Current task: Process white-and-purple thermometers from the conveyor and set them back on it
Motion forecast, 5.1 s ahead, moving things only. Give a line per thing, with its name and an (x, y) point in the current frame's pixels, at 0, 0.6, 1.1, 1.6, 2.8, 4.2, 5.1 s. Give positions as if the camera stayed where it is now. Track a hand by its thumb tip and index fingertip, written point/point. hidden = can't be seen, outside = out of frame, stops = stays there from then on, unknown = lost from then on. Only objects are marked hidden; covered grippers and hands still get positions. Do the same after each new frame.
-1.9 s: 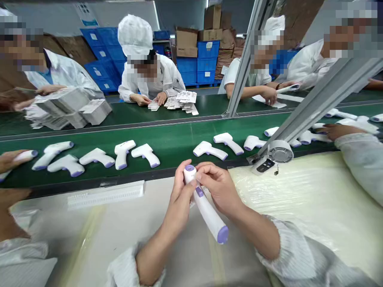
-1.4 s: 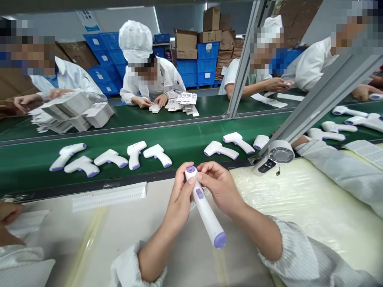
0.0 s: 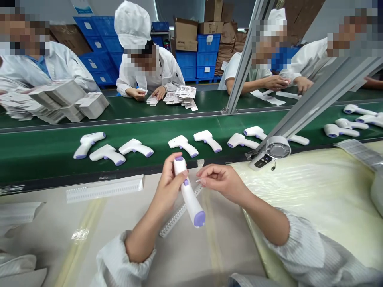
white-and-purple thermometer: (190, 194) (200, 197) (197, 200) (190, 139) (250, 133) stops
white-and-purple thermometer: (87, 143) (87, 143) (87, 143) (87, 143) (188, 186) (196, 187) (171, 205)
left hand: (188, 171)/(180, 156) (190, 173)/(186, 160) (186, 167)/(186, 161) (153, 130)/(147, 121) (188, 167)/(181, 151) (191, 169)/(186, 153) (180, 166)/(185, 154)
right hand: (199, 181)/(201, 182) (190, 168)/(193, 171) (190, 166)/(197, 165) (198, 151)/(191, 143) (190, 166)/(193, 168) (191, 164)/(192, 166) (196, 159)/(195, 160)

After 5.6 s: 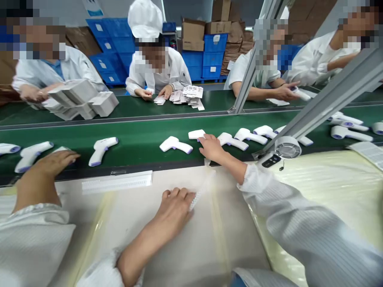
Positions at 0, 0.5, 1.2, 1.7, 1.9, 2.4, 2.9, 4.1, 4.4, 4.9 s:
white-and-purple thermometer: (198, 135) (214, 136) stops
white-and-purple thermometer: (102, 149) (102, 149) (130, 142) (192, 182) (214, 181) (214, 180) (207, 186) (214, 139) stops
white-and-purple thermometer: (33, 155) (33, 155) (33, 155) (33, 155) (33, 155) (33, 155) (33, 155) (178, 186) (201, 191) (209, 188)
narrow strip of small stickers: (196, 198) (200, 184) (171, 183) (171, 183) (171, 183) (171, 183) hidden (187, 197) (196, 183) (196, 183)
left hand: (188, 211)/(194, 200) (184, 186)/(194, 179) (142, 142)/(142, 132) (194, 161)/(190, 148) (206, 162)/(197, 150) (199, 158)/(196, 151) (194, 160)/(195, 152) unknown
right hand: (203, 148)/(197, 140) (213, 183)/(211, 184) (195, 160)/(197, 164) (203, 155)/(204, 160) (201, 161)/(203, 164) (202, 158)/(203, 162) (203, 154)/(208, 152) (209, 181)/(208, 185) (200, 159)/(202, 163) (199, 160)/(201, 161)

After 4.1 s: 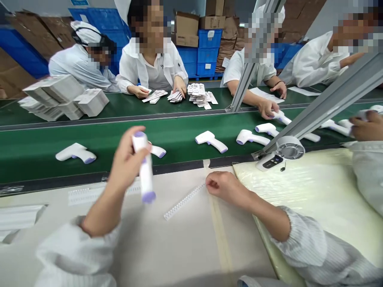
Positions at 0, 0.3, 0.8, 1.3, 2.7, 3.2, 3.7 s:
white-and-purple thermometer: (176, 195) (204, 202) (212, 197) (212, 195) (172, 175) stops
narrow strip of small stickers: (186, 201) (195, 185) stops
right hand: (209, 185)/(209, 189) (201, 164)/(204, 168) (200, 164)/(202, 166) (199, 163)/(205, 161) (213, 189)/(210, 182) (213, 186)/(209, 182) (213, 183)/(210, 181)

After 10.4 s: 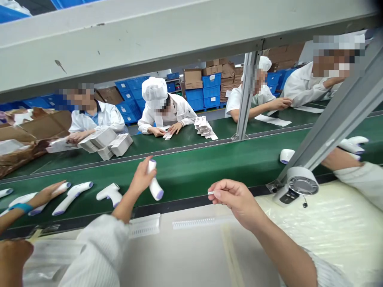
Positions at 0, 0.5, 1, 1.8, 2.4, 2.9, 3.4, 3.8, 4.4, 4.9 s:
white-and-purple thermometer: (154, 180) (219, 254) (219, 243) (212, 179) (234, 177) (234, 177) (234, 177) (234, 177) (234, 177) hidden
white-and-purple thermometer: (72, 197) (72, 197) (72, 197) (72, 197) (72, 197) (72, 197) (137, 182) hidden (225, 236) (227, 234)
narrow strip of small stickers: (196, 222) (196, 222) (196, 222) (196, 222) (213, 218) (205, 221) (181, 224) stops
left hand: (157, 172)/(157, 161) (212, 209)/(204, 188) (206, 205)/(202, 187) (190, 189)/(180, 172) (206, 219)/(210, 219) (199, 215)/(204, 210) (145, 175)/(145, 165) (213, 206)/(207, 189) (210, 202)/(208, 187) (206, 195)/(206, 189)
right hand: (210, 193)/(213, 196) (209, 206)/(212, 210) (208, 205)/(211, 208) (224, 181)/(218, 174) (220, 216)/(216, 218) (217, 218)/(217, 224) (214, 193)/(216, 197) (213, 197)/(216, 201) (211, 196)/(214, 199) (210, 196)/(216, 194)

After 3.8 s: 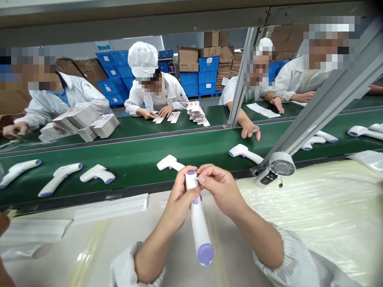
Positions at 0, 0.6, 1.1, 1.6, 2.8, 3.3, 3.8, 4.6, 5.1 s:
white-and-purple thermometer: hidden hidden (210, 202) (199, 155) (271, 141) stops
white-and-purple thermometer: (60, 178) (60, 178) (60, 178) (60, 178) (60, 178) (130, 159) (206, 209) (207, 204) (190, 158)
narrow strip of small stickers: (164, 204) (164, 204) (164, 204) (164, 204) (189, 200) (180, 197) stops
left hand: (199, 187)/(194, 172) (196, 183)/(196, 170) (193, 177)/(194, 172) (170, 164)/(155, 149) (183, 199)/(188, 193) (140, 153)/(138, 147) (202, 181)/(195, 166) (194, 174)/(194, 170) (171, 164)/(160, 148)
right hand: (198, 178)/(201, 181) (198, 178)/(200, 180) (196, 177)/(202, 176) (210, 166)/(206, 158) (203, 198)/(200, 202) (198, 176)/(201, 178) (199, 176)/(201, 178) (195, 175)/(202, 176) (204, 168)/(199, 159)

